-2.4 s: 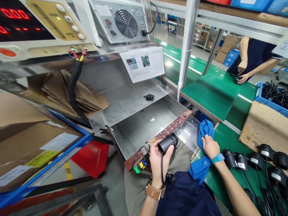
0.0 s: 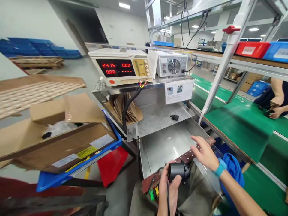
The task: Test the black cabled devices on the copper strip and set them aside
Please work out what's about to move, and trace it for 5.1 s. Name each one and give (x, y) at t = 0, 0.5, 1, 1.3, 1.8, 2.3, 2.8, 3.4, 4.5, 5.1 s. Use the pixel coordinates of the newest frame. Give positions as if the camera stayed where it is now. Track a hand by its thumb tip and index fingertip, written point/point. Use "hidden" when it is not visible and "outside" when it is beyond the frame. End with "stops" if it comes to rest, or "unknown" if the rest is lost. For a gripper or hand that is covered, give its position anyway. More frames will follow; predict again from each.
black cylindrical pump with cable: (179, 172) (168, 160) (186, 147) (195, 142) (205, 130) (207, 130) (189, 133) (180, 136) (182, 135) (179, 137)
small black pump cover: (175, 117) (175, 117) (175, 117) (175, 117) (177, 118) (176, 127) (175, 137) (173, 140) stops
left hand: (178, 174)/(173, 162) (173, 162)/(166, 155) (188, 151)/(185, 141) (192, 148)/(190, 134) (189, 119)/(186, 113) unknown
right hand: (192, 145)/(191, 137) (176, 122)/(177, 118) (188, 147)/(188, 136) (191, 150)/(194, 131) (204, 131)/(205, 127) (207, 131)/(207, 127) (189, 134)/(190, 127) (180, 141)/(180, 131) (182, 135)/(184, 133) (182, 135)/(180, 135)

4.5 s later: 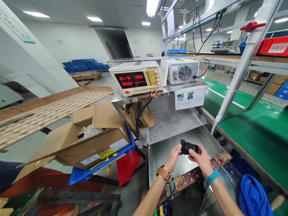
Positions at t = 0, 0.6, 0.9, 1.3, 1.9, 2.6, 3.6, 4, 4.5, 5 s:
black cylindrical pump with cable: (191, 149) (188, 151) (187, 153) (192, 156) (188, 156) (184, 141) (177, 145) (177, 150) (176, 152) (179, 152)
small black pump cover: (184, 147) (184, 149) (183, 152) (188, 154) (185, 154) (184, 139) hidden hidden hidden hidden
left hand: (181, 144)/(185, 143) (183, 145)/(188, 148) (184, 146)/(189, 152) (188, 147)/(188, 150) (180, 146)/(183, 151) (196, 191)/(196, 185) (171, 184)/(177, 175) (168, 159)/(166, 163) (171, 161)/(169, 164) (173, 163)/(169, 166)
right hand: (190, 149)/(193, 146) (191, 150)/(189, 148) (189, 154)/(192, 147) (190, 161)/(186, 148) (188, 164)/(185, 148) (185, 140)/(184, 140) (178, 147)/(178, 142) (176, 152)/(177, 148) unknown

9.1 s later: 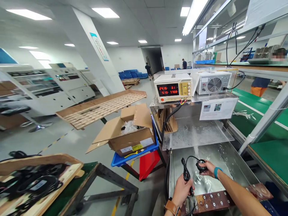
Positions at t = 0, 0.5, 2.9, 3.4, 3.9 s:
black cylindrical pump with cable: (202, 166) (203, 166) (209, 164) (208, 164) (204, 150)
right hand: (199, 165)/(199, 163) (199, 164)/(200, 164) (215, 160)/(206, 164) (215, 158)/(208, 162) (216, 162)/(215, 158)

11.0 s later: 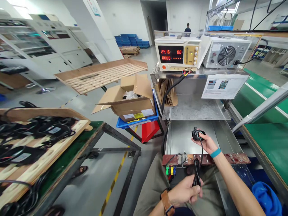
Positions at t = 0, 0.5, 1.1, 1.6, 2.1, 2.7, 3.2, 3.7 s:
black cylindrical pump with cable: (198, 135) (193, 134) (193, 139) stops
left hand: (203, 187)/(202, 183) (189, 144)/(188, 141) (190, 140)/(187, 141) (190, 143)/(187, 144) stops
right hand: (199, 133)/(198, 130) (192, 134)/(191, 134) stops

